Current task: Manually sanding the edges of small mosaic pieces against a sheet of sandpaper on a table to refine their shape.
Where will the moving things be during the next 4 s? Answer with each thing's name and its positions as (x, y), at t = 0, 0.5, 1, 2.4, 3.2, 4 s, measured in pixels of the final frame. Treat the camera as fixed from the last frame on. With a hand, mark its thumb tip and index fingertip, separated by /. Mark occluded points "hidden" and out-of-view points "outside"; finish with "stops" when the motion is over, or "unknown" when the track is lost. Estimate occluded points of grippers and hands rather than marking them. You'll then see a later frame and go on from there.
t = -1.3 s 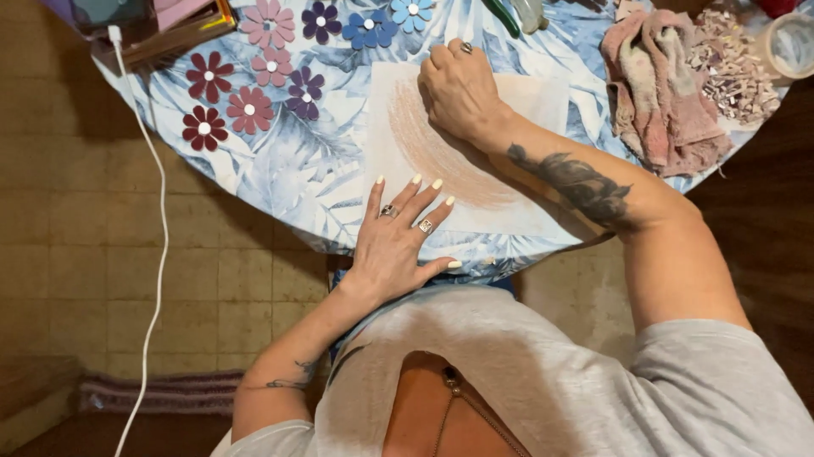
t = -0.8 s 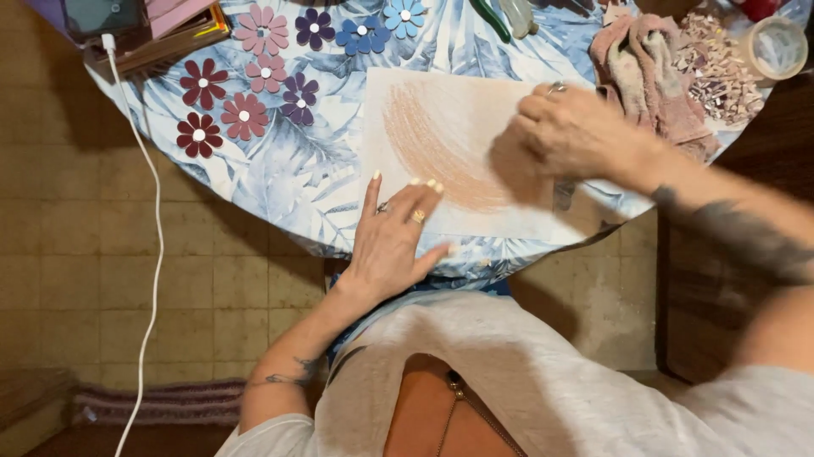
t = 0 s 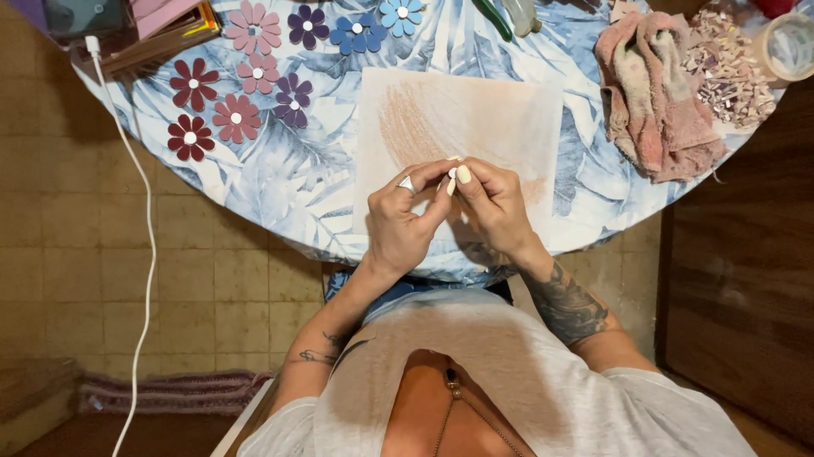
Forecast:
small pale mosaic piece: (453, 173) hidden hidden (449, 199) hidden (433, 200)
left hand: (451, 183)/(454, 162) (441, 260)/(438, 228) (438, 276)/(434, 233) (449, 208)/(450, 185) (439, 282)/(432, 234) (427, 219)/(422, 189)
right hand: (454, 167)/(442, 193) (472, 218)/(483, 214) (373, 113)/(395, 119) (453, 189)/(450, 205) (444, 230)/(448, 221) (436, 197)/(426, 213)

